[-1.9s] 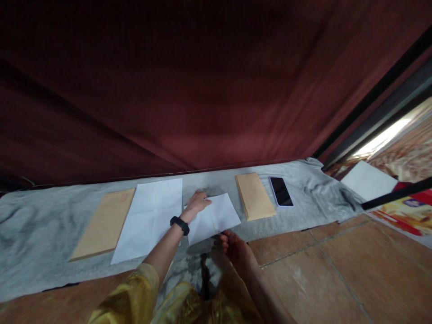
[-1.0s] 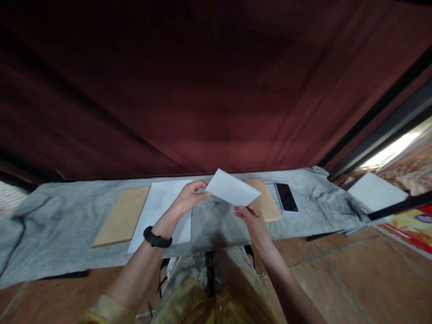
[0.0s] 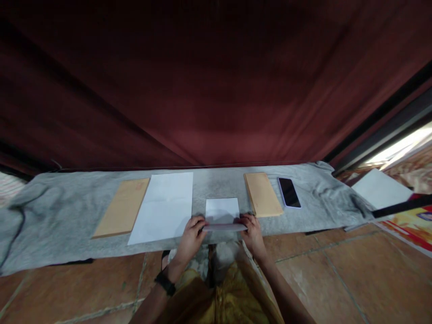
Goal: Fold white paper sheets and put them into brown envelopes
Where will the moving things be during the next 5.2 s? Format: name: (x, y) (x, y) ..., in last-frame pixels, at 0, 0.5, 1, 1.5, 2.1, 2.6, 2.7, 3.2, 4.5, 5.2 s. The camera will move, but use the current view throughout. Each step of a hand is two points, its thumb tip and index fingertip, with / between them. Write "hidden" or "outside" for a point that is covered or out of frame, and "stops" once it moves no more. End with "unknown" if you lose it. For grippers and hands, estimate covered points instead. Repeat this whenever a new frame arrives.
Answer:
left hand: (204, 230)/(209, 226) (209, 219)/(207, 224) (209, 218)/(207, 223) (209, 218)/(207, 222) (221, 228)/(225, 219) (220, 237)/(225, 222) (221, 238)/(226, 223) (220, 240)/(215, 223) (230, 240)/(230, 223) (222, 239)/(223, 221)
right hand: (242, 227)/(237, 222) (239, 219)/(239, 219) (240, 220)/(240, 213) (240, 220)/(239, 209) (239, 222)/(234, 213) (223, 234)/(220, 219) (224, 234)/(222, 220) (232, 234)/(230, 221) (232, 212)/(233, 202) (228, 233)/(223, 221)

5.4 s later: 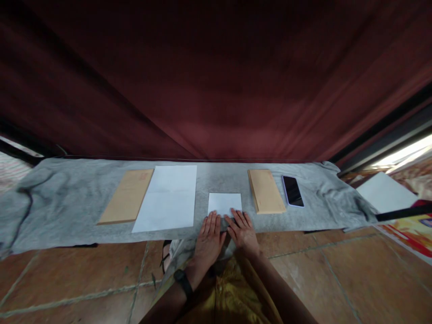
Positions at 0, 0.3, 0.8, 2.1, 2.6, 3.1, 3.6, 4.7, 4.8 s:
left hand: (222, 233)/(220, 216) (222, 231)/(219, 215) (229, 226)/(223, 209) (219, 230)/(216, 216) (215, 226)/(216, 215) (216, 226)/(216, 214) (201, 222)/(202, 206) (225, 219)/(220, 205) (225, 220)/(218, 205)
right hand: (230, 229)/(225, 218) (230, 228)/(225, 218) (231, 229)/(227, 216) (235, 222)/(234, 210) (238, 204)/(239, 194) (238, 198)/(235, 199) (244, 221)/(238, 220) (232, 215)/(236, 203) (233, 215)/(238, 203)

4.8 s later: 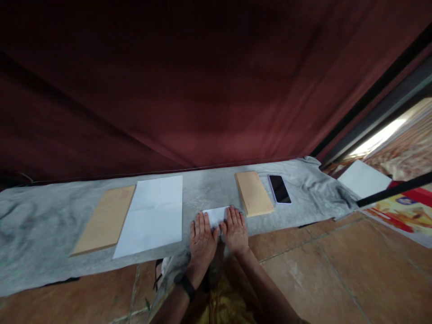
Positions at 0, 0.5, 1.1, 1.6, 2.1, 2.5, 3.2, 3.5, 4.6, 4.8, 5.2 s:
left hand: (215, 229)/(206, 215) (215, 236)/(209, 220) (215, 240)/(216, 226) (215, 243)/(219, 229) (210, 245)/(221, 228) (204, 245)/(199, 226) (201, 231)/(194, 218) (202, 216)/(196, 201) (217, 245)/(216, 228) (210, 247)/(215, 229) (215, 248)/(210, 230)
right hand: (223, 223)/(228, 210) (223, 224)/(227, 210) (230, 233)/(232, 218) (222, 229)/(220, 217) (221, 211)/(216, 207) (225, 208)/(226, 210) (224, 224)/(227, 225) (226, 224)/(228, 227) (226, 237)/(222, 228) (216, 243)/(213, 229) (226, 239)/(222, 226)

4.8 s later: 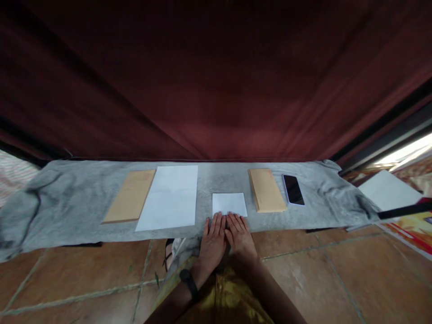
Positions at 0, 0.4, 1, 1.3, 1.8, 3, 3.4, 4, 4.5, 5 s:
brown envelope: (132, 195) (132, 195) (132, 195) (132, 195) (132, 195) (132, 195) (132, 195) (130, 199) (143, 200) (160, 200)
left hand: (220, 235)/(225, 218) (224, 236)/(220, 218) (223, 237)/(219, 221) (222, 236)/(218, 221) (219, 235)/(218, 221) (216, 233)/(225, 218) (219, 236)/(222, 222) (131, 212)/(111, 210) unknown
right hand: (226, 231)/(224, 218) (235, 229)/(233, 217) (219, 222)/(214, 211) (214, 213)/(209, 204) (213, 214)/(208, 206) (244, 230)/(240, 217) (230, 232)/(226, 219) stops

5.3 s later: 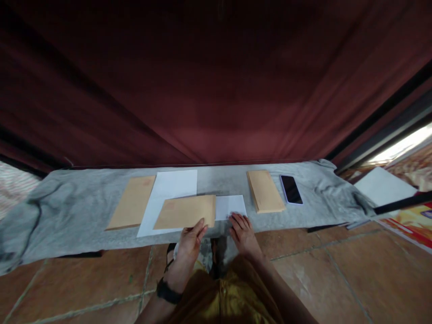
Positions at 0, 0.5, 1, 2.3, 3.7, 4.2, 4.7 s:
brown envelope: (187, 212) (190, 216) (190, 220) (185, 226) (187, 224) (179, 217) (174, 213)
left hand: (205, 222)/(199, 225) (209, 230)/(203, 226) (207, 233)/(208, 234) (192, 243)/(200, 210) (192, 240)/(200, 210) (184, 228)/(193, 200) (178, 228)/(185, 198)
right hand: (232, 230)/(228, 218) (217, 220)/(213, 221) (210, 222)/(206, 222) (217, 222)/(217, 214) (202, 215)/(199, 220) (202, 208)/(195, 211) (232, 221)/(228, 210)

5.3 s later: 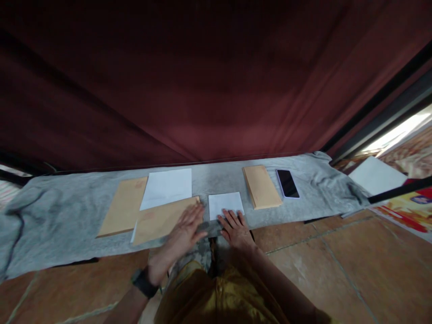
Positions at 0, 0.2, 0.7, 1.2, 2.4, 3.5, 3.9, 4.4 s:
left hand: (203, 233)/(205, 209) (227, 243)/(225, 221) (223, 238)/(219, 220) (220, 236)/(220, 222) (221, 237)/(218, 221) (216, 237)/(223, 220) (218, 236)/(220, 220) (200, 232)/(196, 206)
right hand: (222, 232)/(218, 218) (226, 232)/(221, 219) (241, 230)/(238, 214) (224, 224)/(221, 212) (242, 229)/(240, 215) (231, 230)/(229, 216) (235, 230)/(233, 217) (239, 213)/(242, 202)

